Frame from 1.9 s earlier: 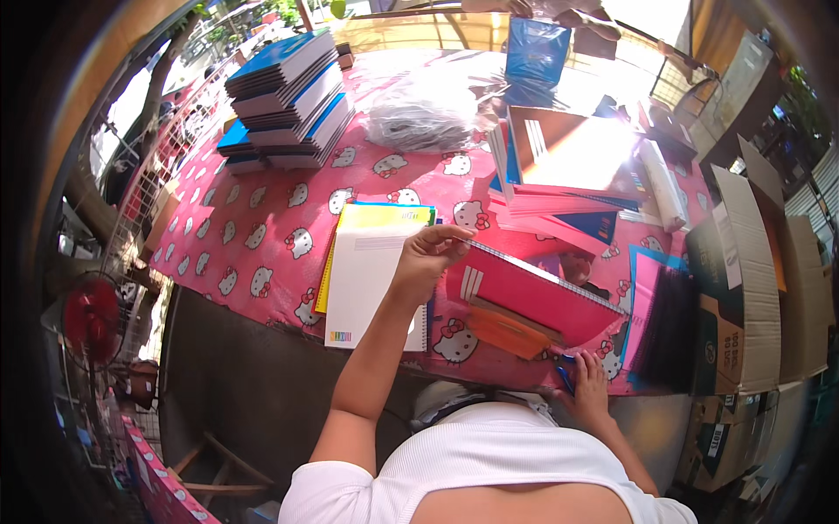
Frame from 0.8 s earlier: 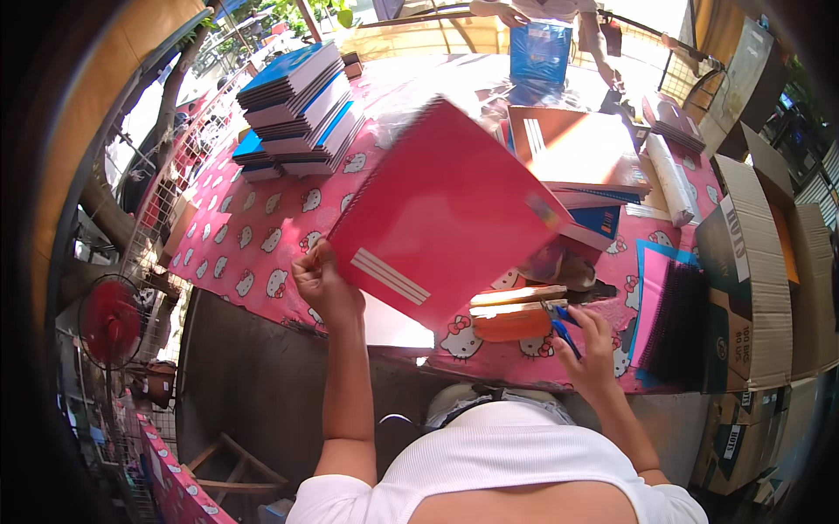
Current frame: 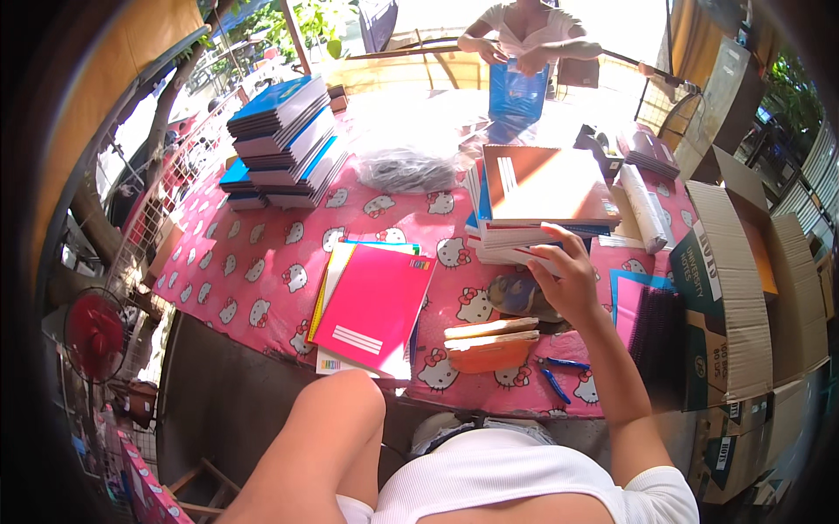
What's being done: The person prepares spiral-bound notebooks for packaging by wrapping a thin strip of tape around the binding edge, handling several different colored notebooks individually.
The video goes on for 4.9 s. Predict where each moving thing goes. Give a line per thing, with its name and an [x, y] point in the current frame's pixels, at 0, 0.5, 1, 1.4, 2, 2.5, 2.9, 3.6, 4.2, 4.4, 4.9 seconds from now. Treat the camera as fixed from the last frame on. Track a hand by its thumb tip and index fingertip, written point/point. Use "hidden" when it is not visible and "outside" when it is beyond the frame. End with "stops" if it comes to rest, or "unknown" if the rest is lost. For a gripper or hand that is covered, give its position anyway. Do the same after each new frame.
brown spiral notebook: [548, 185] [548, 185] [560, 180] [503, 248] [501, 308] [484, 309] [479, 305] [476, 304] [463, 312] [470, 316] [485, 311]
small blue shoe: [522, 293] [522, 293] [522, 293] [522, 293] [522, 293] [522, 293] [522, 293] [522, 293] [522, 293] [534, 296] [567, 317]
black spiral coil: hidden hidden hidden hidden hidden [631, 337] [605, 349] [593, 348] [578, 349] stops
right hand: [534, 261]/[539, 247] [509, 224]/[497, 210] [509, 214]/[495, 202] [509, 321]/[495, 292] [532, 359]/[535, 346] [633, 307]/[642, 304] [581, 354]/[584, 336] [578, 343]/[581, 332] [557, 348]/[566, 338] [557, 310]/[565, 300] [574, 325]/[576, 301]

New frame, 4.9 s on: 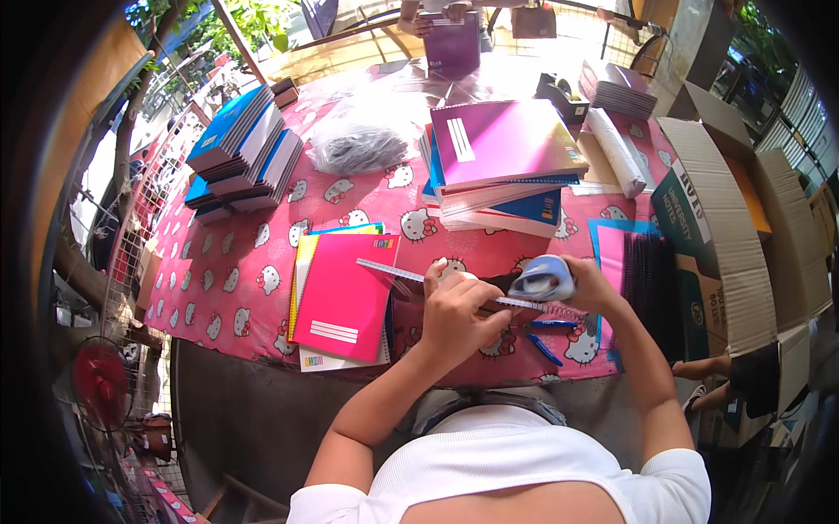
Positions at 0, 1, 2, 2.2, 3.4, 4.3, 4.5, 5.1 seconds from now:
brown spiral notebook: [446, 288] [455, 299] [471, 303] [471, 301] [459, 294] [524, 280] [519, 274] [282, 298]
blue-handled pliers: [544, 337] [544, 337] [544, 337] [544, 337] [544, 337] [520, 321] [518, 318] [540, 347]
small blue shoe: [543, 279] [537, 265] [494, 258] [494, 251] [528, 273] stops
black spiral coil: [557, 310] [535, 309] [528, 299] [516, 294] [481, 273] [539, 257] [541, 258] [281, 327]
left hand: [505, 312]/[495, 300] [466, 298]/[453, 281] [457, 293]/[441, 273] [445, 291]/[432, 267] [393, 259]/[396, 247] [493, 268]/[488, 261] [485, 273]/[490, 261] [151, 290]/[168, 286]
right hand: [552, 286]/[550, 261] [531, 291]/[518, 253] [508, 282]/[492, 249] [500, 277]/[485, 244] [544, 302]/[556, 276] [512, 336]/[534, 291] [509, 334]/[527, 292] [541, 329]/[545, 305]

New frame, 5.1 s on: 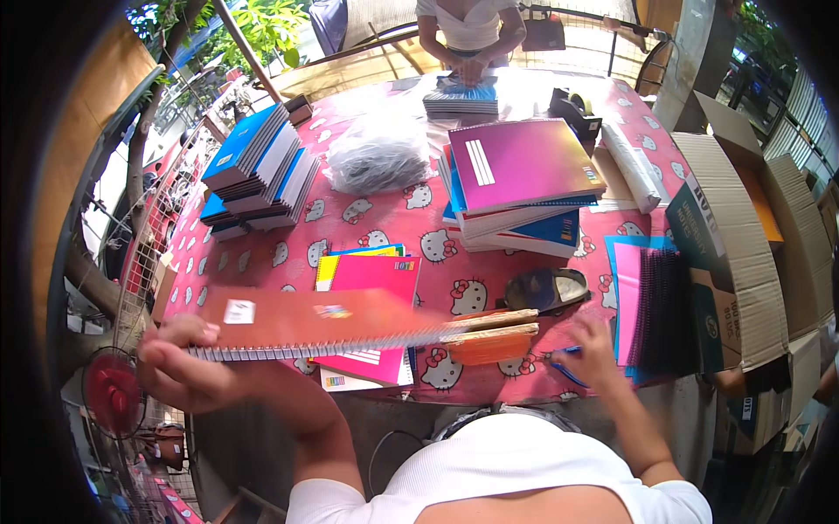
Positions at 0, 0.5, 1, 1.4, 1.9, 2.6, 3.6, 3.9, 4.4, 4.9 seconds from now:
brown spiral notebook: [315, 322] [360, 315] stops
orange spiral notebook: hidden hidden [482, 204] [492, 199] [505, 193] [517, 283] [456, 314] stops
black spiral coil: [315, 350] [402, 310] [404, 281] stops
black spiral coil: hidden hidden hidden hidden hidden hidden [640, 306] [634, 307] [604, 326] [593, 325]
left hand: [183, 314]/[199, 309] [397, 293]/[375, 265] [459, 212]/[459, 199] [455, 208]/[456, 199] [476, 185]/[470, 179] [426, 325]/[420, 279] [536, 320]/[535, 313] [547, 325]/[541, 315] stops
right hand: [562, 345]/[566, 322] [480, 209]/[479, 209] [484, 202]/[470, 195] [488, 205]/[482, 198] [536, 147]/[524, 136] [558, 298]/[559, 261] [641, 259]/[649, 256] [626, 274]/[628, 261] [573, 330]/[572, 318] [574, 325]/[568, 315]

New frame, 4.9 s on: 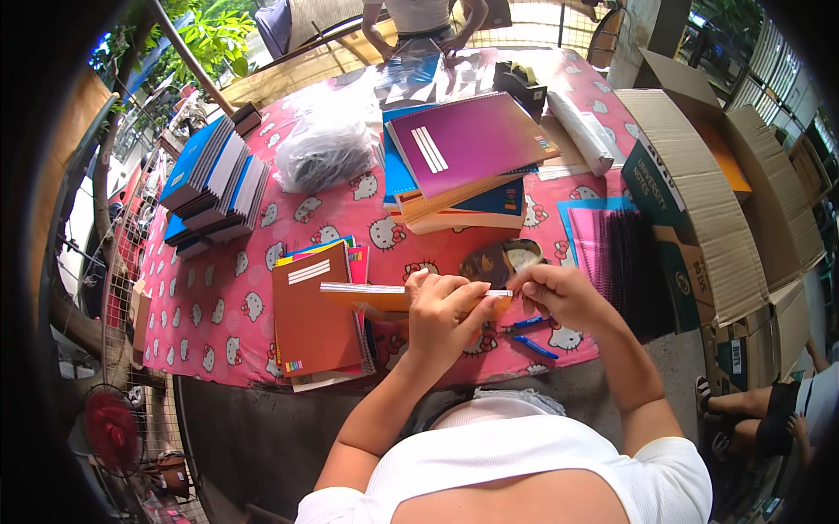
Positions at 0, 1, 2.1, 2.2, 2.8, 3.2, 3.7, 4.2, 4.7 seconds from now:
orange spiral notebook: [391, 299] [399, 310] [441, 306] [444, 303] [435, 313] [449, 307] [446, 302] [438, 304] [436, 305]
small blue shoe: [502, 261] [500, 266] [498, 268] [487, 263] [485, 254] [459, 249] [422, 247] [379, 269] [394, 271]
black spiral coil: [544, 295] [539, 310] [522, 305] [522, 299] [486, 305] [476, 291] [460, 284] [451, 292] [435, 293]
left hand: [491, 301]/[484, 289] [488, 319]/[475, 296] [455, 309]/[444, 294] [453, 308]/[443, 294] [418, 307]/[401, 295] [418, 304]/[399, 295] [390, 301]/[370, 286] [362, 294]/[345, 277] [346, 299]/[342, 278]
right hand: [523, 297]/[515, 287] [523, 274]/[518, 249] [509, 279]/[499, 250] [508, 278]/[495, 250] [478, 275]/[462, 241] [454, 278]/[450, 247] [435, 275]/[419, 250] [416, 277]/[396, 249] [427, 263]/[424, 250]

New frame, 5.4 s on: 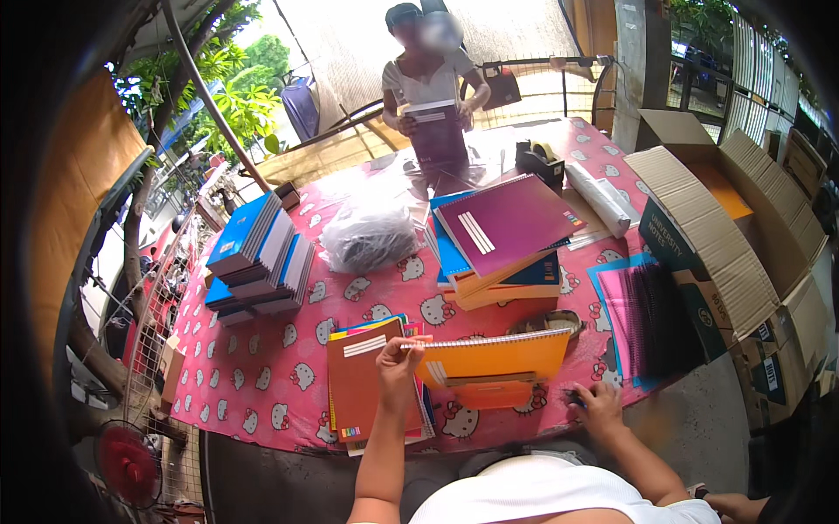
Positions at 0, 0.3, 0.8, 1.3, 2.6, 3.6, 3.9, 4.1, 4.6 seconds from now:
orange spiral notebook: [496, 358] [545, 350] [556, 354] [348, 356] [368, 376] stops
purple spiral notebook: [506, 223] [506, 223] [506, 223] [506, 223] [505, 344] [487, 349] [474, 356] stops
blue-handled pliers: [577, 398] [557, 392] [544, 401] [583, 388] stops
black spiral coil: [496, 338] [554, 333] [562, 339] [381, 342] [411, 361] stops
black spiral coil: hidden hidden hidden hidden hidden [632, 322] [614, 338] [607, 344] [598, 352]
left hand: [420, 348]/[419, 341] [511, 350]/[511, 336] [510, 365]/[520, 349] [315, 405]/[317, 414] [441, 368]/[428, 355] [562, 376]/[554, 330] [556, 356]/[551, 335] [558, 356]/[550, 347] [559, 359]/[552, 352]
right hand: [572, 410]/[581, 384] [554, 407]/[566, 376] [547, 383]/[526, 387] [569, 353]/[569, 333] [564, 347]/[563, 329] [609, 291]/[613, 279] [594, 352]/[588, 335] [588, 350]/[586, 336] [591, 361]/[585, 349]

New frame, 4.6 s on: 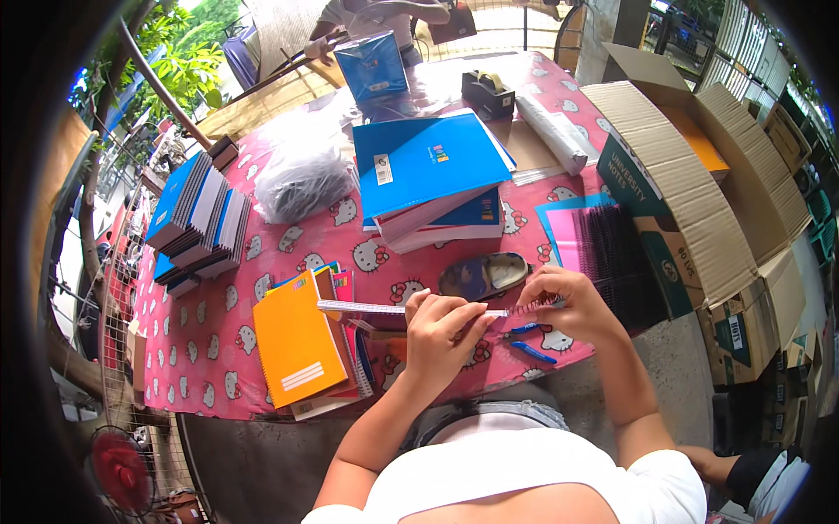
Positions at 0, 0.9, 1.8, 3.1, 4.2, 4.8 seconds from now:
purple spiral notebook: [393, 314] [391, 322] [404, 334] [416, 321] [424, 322] [417, 319]
small blue shoe: [484, 275] [484, 275] [477, 278] [466, 278] [384, 276] [408, 278]
black spiral coil: [537, 308] [520, 320] [538, 330] [480, 316] [458, 308] [421, 299]
left hand: [489, 316]/[481, 308] [475, 326]/[469, 318] [476, 343]/[461, 321] [412, 321]/[393, 312] [370, 319]/[346, 301] [334, 317]/[329, 304]
right hand: [530, 318]/[522, 304] [498, 322]/[506, 312] [499, 278]/[501, 260] [481, 300]/[467, 278] [416, 294]/[393, 273] [457, 276]/[455, 261]

